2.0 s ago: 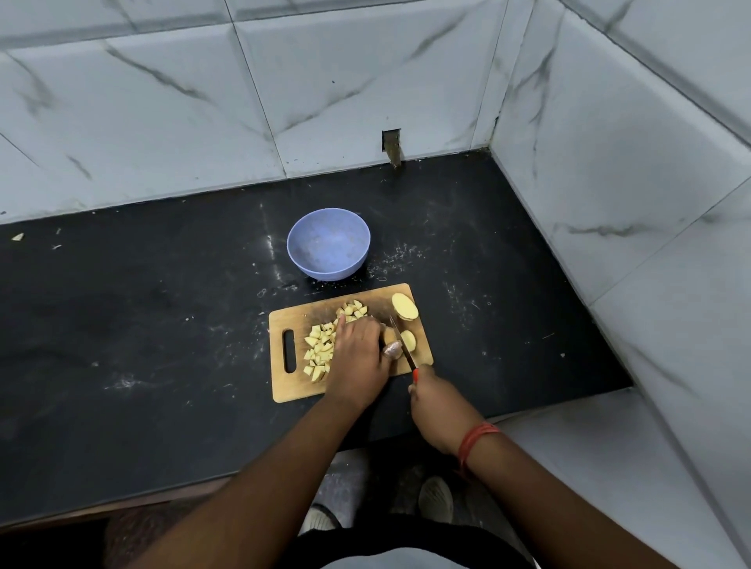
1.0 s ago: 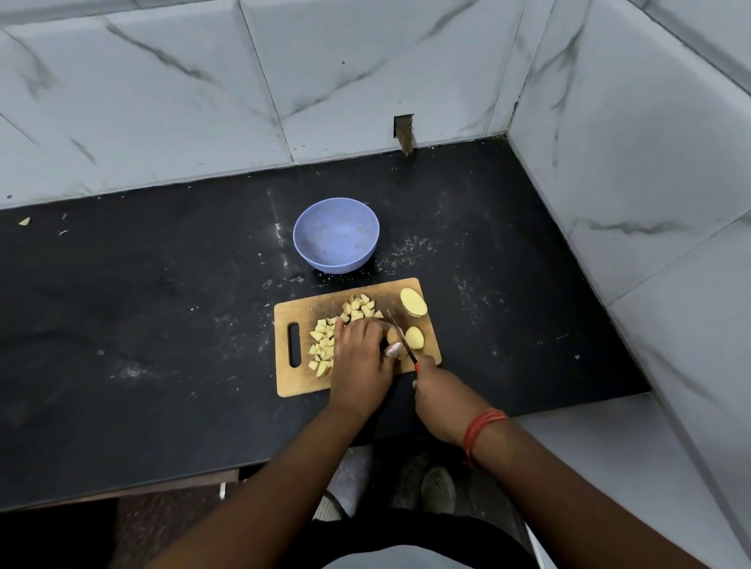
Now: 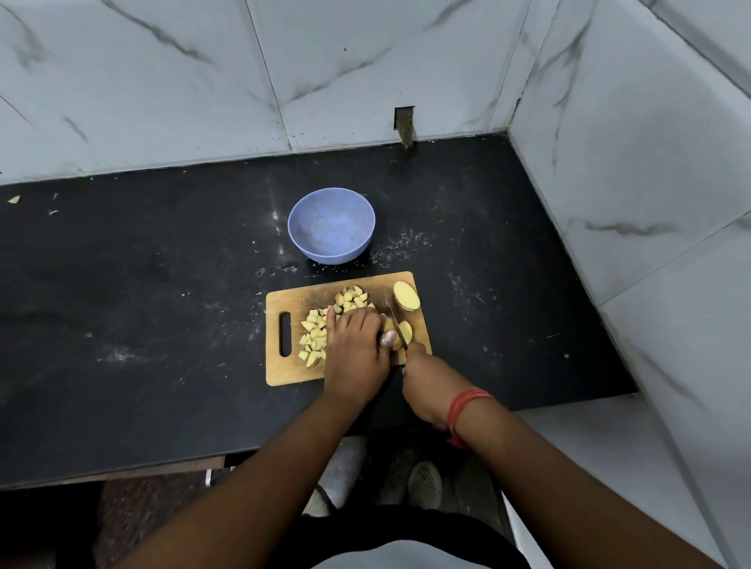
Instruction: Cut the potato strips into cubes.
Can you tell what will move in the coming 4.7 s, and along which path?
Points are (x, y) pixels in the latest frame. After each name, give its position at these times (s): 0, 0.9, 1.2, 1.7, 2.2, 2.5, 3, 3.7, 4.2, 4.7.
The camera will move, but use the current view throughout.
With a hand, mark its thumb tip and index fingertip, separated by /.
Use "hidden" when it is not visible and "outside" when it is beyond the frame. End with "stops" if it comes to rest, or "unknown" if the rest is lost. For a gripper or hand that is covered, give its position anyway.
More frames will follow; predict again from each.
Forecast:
knife with orange-red handle: (398, 327) (402, 338) (400, 335) (402, 347) (404, 353) (403, 354) (408, 360) (400, 341) (431, 323) (401, 291)
potato chunk: (387, 326) (387, 328) (388, 328) (388, 328) (390, 328) (387, 327) (385, 327) (388, 339) stops
oval potato slice: (405, 332) (405, 332) (405, 332) (405, 332) (405, 332) (405, 332) (405, 332) (405, 332) (405, 332) (378, 314)
left hand: (385, 333)/(382, 330) (385, 335)/(380, 328) (385, 333)/(381, 328) (382, 336)/(380, 327) (383, 333)/(382, 327) (383, 334)/(381, 329) (383, 331)/(379, 326) (384, 338)/(386, 323) (387, 353)/(384, 328) (382, 356)/(378, 337)
right hand: (409, 367)/(410, 350) (392, 386)/(408, 397) (417, 388)/(433, 387) (437, 406)/(445, 391) (403, 370)/(416, 401) (410, 383)/(408, 370) (429, 404)/(427, 379) (414, 373)/(414, 358) (425, 353)/(427, 363) (404, 321)/(393, 310)

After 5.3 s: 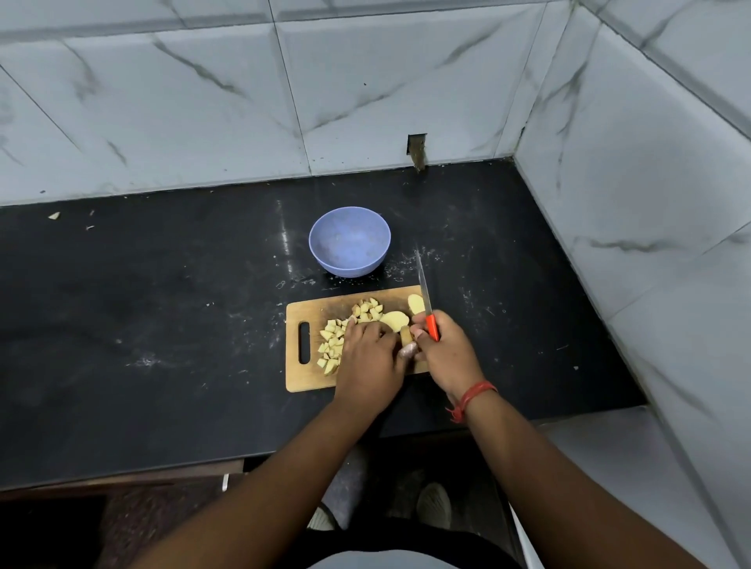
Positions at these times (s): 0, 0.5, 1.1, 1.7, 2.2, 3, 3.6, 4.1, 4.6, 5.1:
knife with orange-red handle: (426, 300) (425, 316) (439, 332) (416, 359) (418, 364) (423, 366) (411, 365) (407, 362) (406, 365) (427, 386)
potato chunk: (406, 337) (407, 352) stops
left hand: (408, 343)/(395, 346) (408, 371)/(401, 344) (402, 386)/(400, 351) (398, 389)/(403, 358) (398, 384)/(402, 358) (396, 385)/(401, 354) (392, 389)/(399, 358) stops
right hand: (418, 328)/(412, 322) (423, 350)/(413, 338) (438, 356)/(431, 358) (422, 393)/(425, 390) (420, 407)/(425, 413) (437, 409)/(442, 405) (411, 401)/(419, 383) (391, 397)/(397, 378) (406, 402)/(409, 377) (446, 431)/(445, 419)

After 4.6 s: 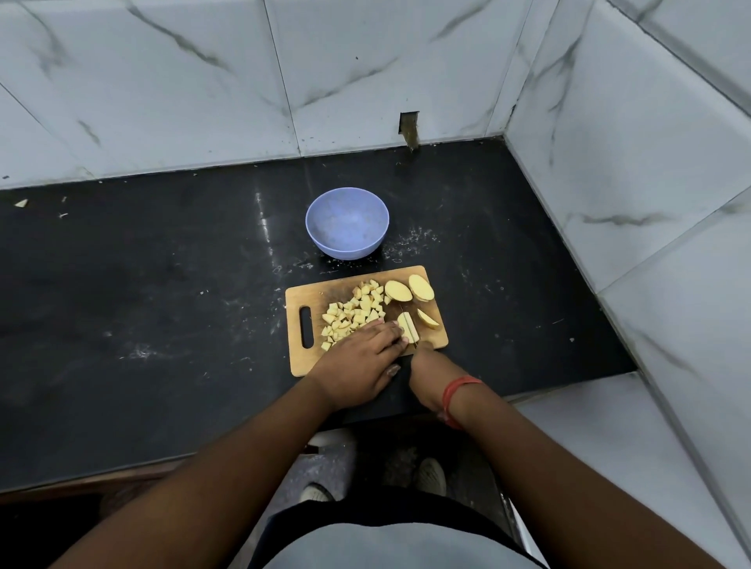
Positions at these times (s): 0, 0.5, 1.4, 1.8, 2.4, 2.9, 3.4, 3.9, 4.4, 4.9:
knife with orange-red handle: (412, 344) (433, 364) (409, 328) (417, 342) (439, 361) (444, 314) (399, 277) (428, 303) (410, 292) (430, 334)
thick potato strip: (411, 326) (411, 326) (411, 326) (411, 326) (411, 326) (411, 326) (407, 303) stops
thick potato strip: hidden hidden hidden hidden hidden (418, 330) (404, 300) stops
left hand: (395, 363)/(401, 339) (395, 366)/(403, 337) (398, 365)/(404, 336) (398, 364)/(403, 335) (402, 360)/(404, 335) (403, 359)/(403, 334) (403, 355)/(412, 329) (412, 355)/(416, 327) (405, 360)/(402, 327) (404, 362)/(402, 328)
right hand: (414, 380)/(414, 355) (454, 405)/(451, 395) (425, 365)/(428, 353) (428, 371)/(431, 357) (459, 394)/(458, 387) (434, 344)/(446, 331) (417, 302)/(417, 292) (423, 328)/(420, 321) (419, 315)/(412, 309) (436, 359)/(439, 365)

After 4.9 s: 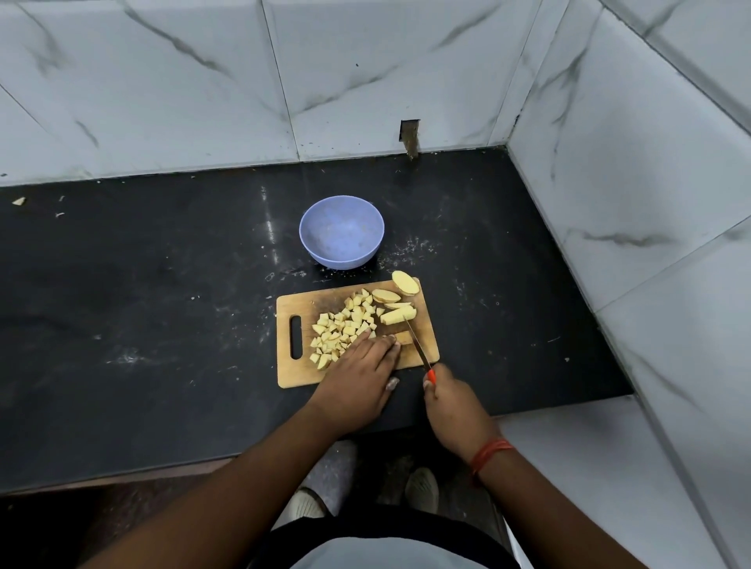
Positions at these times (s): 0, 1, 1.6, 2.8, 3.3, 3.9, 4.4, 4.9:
knife with orange-red handle: (420, 350) (413, 357) (419, 359) (412, 355) (404, 354) (416, 363) (402, 357) (400, 355)
right hand: (426, 376)/(428, 382) (424, 424)/(426, 395) (430, 408)/(431, 397) (424, 401)/(428, 385) (395, 408)/(405, 412) (432, 406)/(432, 402) (427, 401)/(425, 383) (418, 405)/(421, 369)

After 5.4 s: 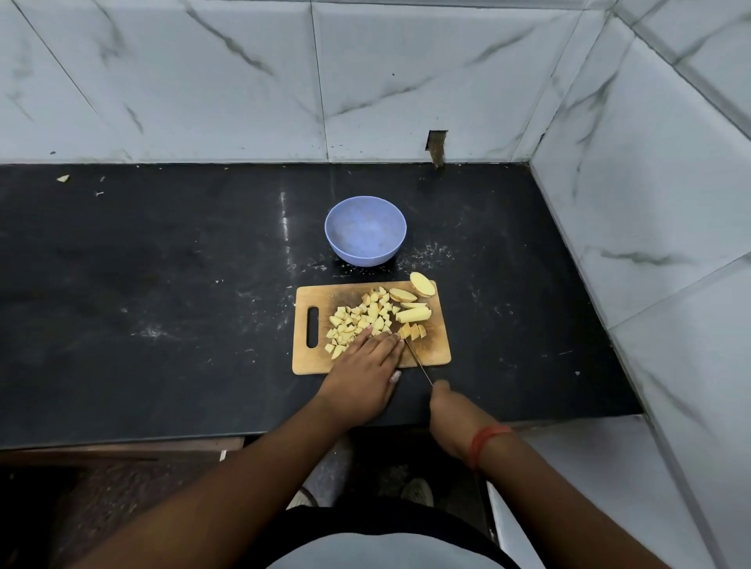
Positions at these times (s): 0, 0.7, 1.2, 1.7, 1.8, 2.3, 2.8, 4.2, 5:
knife with orange-red handle: (419, 364) (461, 327) (429, 289) (429, 317) (429, 312) (452, 326) (441, 362) (428, 358) (423, 361)
thick potato strip: (414, 317) (414, 317) (418, 320) (427, 338) stops
left hand: (398, 371)/(398, 339) (404, 362)/(405, 332) (414, 357)/(411, 324) (413, 362)/(412, 331) (412, 364)/(411, 331) (406, 375)/(408, 341) stops
right hand: (441, 415)/(440, 395) (457, 355)/(457, 364) (426, 324)/(431, 319) (446, 341)/(432, 334) (439, 339)/(434, 332) (450, 346)/(445, 353) (449, 388)/(450, 394) (443, 403)/(442, 392) (436, 400)/(436, 393)

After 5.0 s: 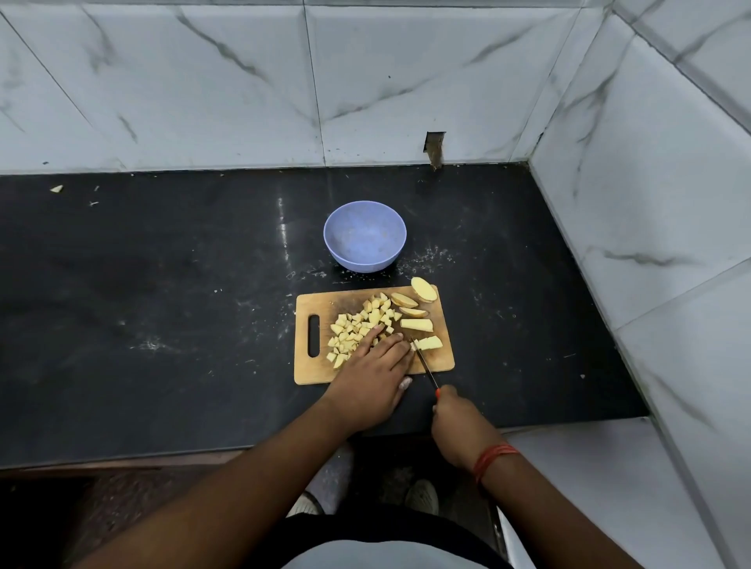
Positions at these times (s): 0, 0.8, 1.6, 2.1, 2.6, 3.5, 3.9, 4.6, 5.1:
knife with orange-red handle: (427, 368) (475, 349) (456, 349) (441, 351) (439, 348) (430, 349) (462, 366) (467, 329) (472, 339)
left hand: (409, 378)/(409, 350) (438, 379)/(443, 345) (423, 354)/(413, 328) (424, 359)/(421, 325) (415, 361)/(412, 333) (412, 365)/(409, 334) (427, 359)/(424, 328) (428, 345)/(419, 316) (435, 345)/(432, 311)
right hand: (441, 408)/(441, 400) (469, 379)/(472, 394) (455, 373)/(457, 382) (452, 379)/(452, 377) (456, 389)/(459, 367) (447, 392)/(448, 372) (461, 399)/(466, 410) (462, 360)/(465, 373) (467, 367)/(470, 380)

